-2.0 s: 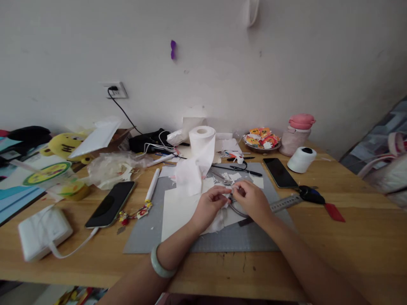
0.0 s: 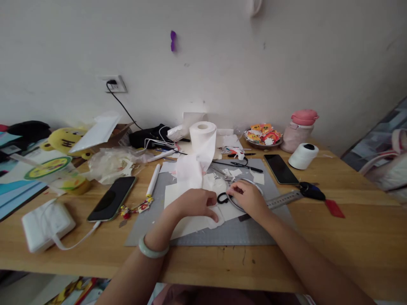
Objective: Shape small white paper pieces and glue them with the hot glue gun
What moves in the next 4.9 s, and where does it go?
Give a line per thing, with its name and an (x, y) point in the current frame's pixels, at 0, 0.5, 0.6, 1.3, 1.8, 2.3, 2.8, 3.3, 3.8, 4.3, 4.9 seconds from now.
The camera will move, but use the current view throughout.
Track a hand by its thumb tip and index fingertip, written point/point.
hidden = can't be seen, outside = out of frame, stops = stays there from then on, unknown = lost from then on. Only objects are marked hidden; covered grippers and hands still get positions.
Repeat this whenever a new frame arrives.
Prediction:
small white tissue paper piece: (217, 215) (219, 192) (220, 188) (223, 186) (226, 185) (225, 188) (226, 191) (226, 190) (229, 192) (228, 199) (227, 200)
left hand: (217, 220)/(214, 210) (220, 184)/(219, 186) (217, 180)/(218, 181) (224, 186)/(225, 187) (223, 190)/(221, 192) (222, 192)/(221, 197) (223, 192)/(220, 195) (224, 193)/(224, 185) (225, 196)/(228, 190) (226, 192)/(227, 192) (225, 193)/(227, 196)
right hand: (229, 190)/(230, 194) (224, 195)/(223, 200) (226, 192)/(225, 197) (223, 195)/(220, 199) (235, 185)/(230, 184) (231, 188)/(229, 190) (233, 188)/(227, 192) (235, 184)/(231, 191) (231, 183)/(233, 186) (227, 188)/(229, 189) (232, 182)/(233, 187)

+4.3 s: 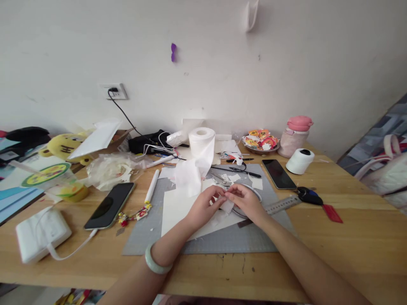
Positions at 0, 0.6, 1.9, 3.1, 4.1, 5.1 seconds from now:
small white tissue paper piece: (227, 204) (226, 206) (224, 194) (229, 198) (227, 199) (221, 211)
left hand: (225, 197)/(226, 197) (223, 198)/(225, 201) (223, 192)/(224, 197) (223, 194)/(224, 196) (227, 191)/(224, 208) (228, 196)/(229, 213)
right hand: (226, 193)/(228, 194) (231, 187)/(231, 193) (229, 192)/(228, 192) (228, 192)/(227, 193) (222, 197)/(225, 207) (226, 192)/(230, 199)

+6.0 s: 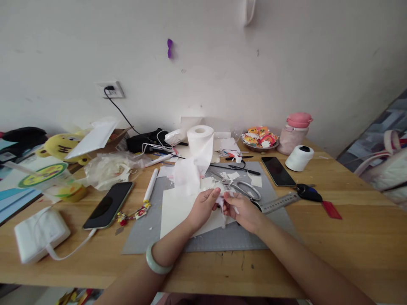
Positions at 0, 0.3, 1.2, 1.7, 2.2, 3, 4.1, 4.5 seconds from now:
small white tissue paper piece: (221, 203) (221, 195) (222, 204) (211, 194) (217, 196) (220, 199) (223, 198) (214, 196)
left hand: (220, 188)/(222, 202) (218, 185)/(216, 204) (223, 190)/(224, 204) (209, 180)/(214, 186) (213, 181)/(216, 194) (221, 186)/(220, 201) (223, 191)/(219, 206) (213, 182)/(210, 199)
right hand: (222, 193)/(223, 203) (235, 179)/(235, 185) (220, 195)/(220, 207) (229, 189)/(228, 197) (223, 192)/(225, 199) (219, 196)/(223, 206) stops

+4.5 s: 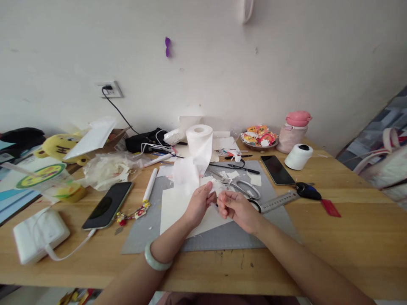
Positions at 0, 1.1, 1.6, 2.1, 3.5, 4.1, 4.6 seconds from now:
small white tissue paper piece: (214, 196) (221, 200) (215, 198) (221, 205) (219, 195) (221, 198) (214, 195)
left hand: (212, 181)/(209, 199) (223, 191)/(224, 207) (212, 182)/(212, 196) (224, 191)/(222, 206) (219, 185)/(219, 199) (223, 190)/(221, 202) (212, 184)/(213, 194)
right hand: (221, 195)/(225, 205) (222, 193)/(224, 204) (223, 188)/(225, 198) (222, 189)/(223, 199) (223, 188)/(224, 198) (223, 193)/(225, 202) (229, 185)/(232, 195)

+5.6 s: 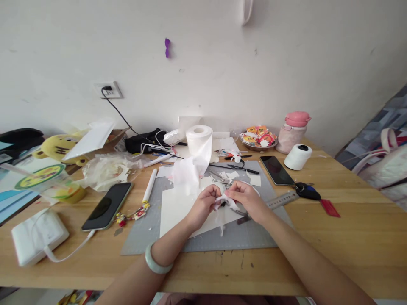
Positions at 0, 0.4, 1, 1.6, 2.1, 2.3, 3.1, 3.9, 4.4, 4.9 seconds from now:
small white tissue paper piece: (225, 202) (226, 204) (224, 202) (220, 197) (221, 197) (223, 201) (221, 202) (219, 199) (223, 204) (222, 192)
left hand: (223, 195)/(219, 197) (226, 192)/(223, 203) (226, 198)/(222, 207) (219, 186)/(220, 195) (218, 187)/(217, 194) (222, 191)/(221, 198) (223, 192)/(221, 202) (218, 188)/(217, 203) (223, 192)/(219, 208) (214, 185)/(207, 201)
right hand: (224, 191)/(233, 196) (225, 189)/(233, 194) (227, 188)/(234, 192) (236, 178)/(237, 185) (225, 187)/(227, 196) (224, 187)/(225, 197) (222, 193)/(225, 202) (221, 192)/(224, 201) (224, 194)/(225, 201) (234, 186)/(233, 194)

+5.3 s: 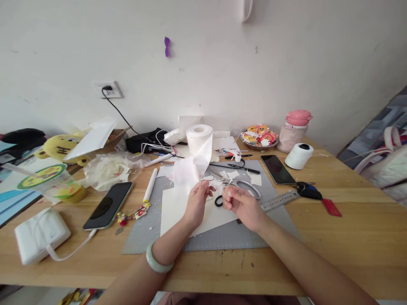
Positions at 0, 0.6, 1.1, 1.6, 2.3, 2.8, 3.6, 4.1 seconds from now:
small white tissue paper piece: (215, 188) (223, 203) (227, 201) (230, 199) (226, 211) (230, 213) (225, 203) (224, 204)
left hand: (207, 179)/(211, 189) (218, 187)/(222, 192) (230, 198)/(219, 199) (232, 202)/(219, 198) (227, 192)/(223, 204) (229, 195)/(227, 208) (222, 187)/(220, 202) (223, 189)/(222, 202)
right hand: (230, 188)/(232, 199) (225, 190)/(227, 195) (227, 190)/(232, 194) (231, 183)/(239, 189) (226, 187)/(230, 193) (226, 188)/(229, 192) (218, 194)/(222, 199) (217, 198)/(223, 204)

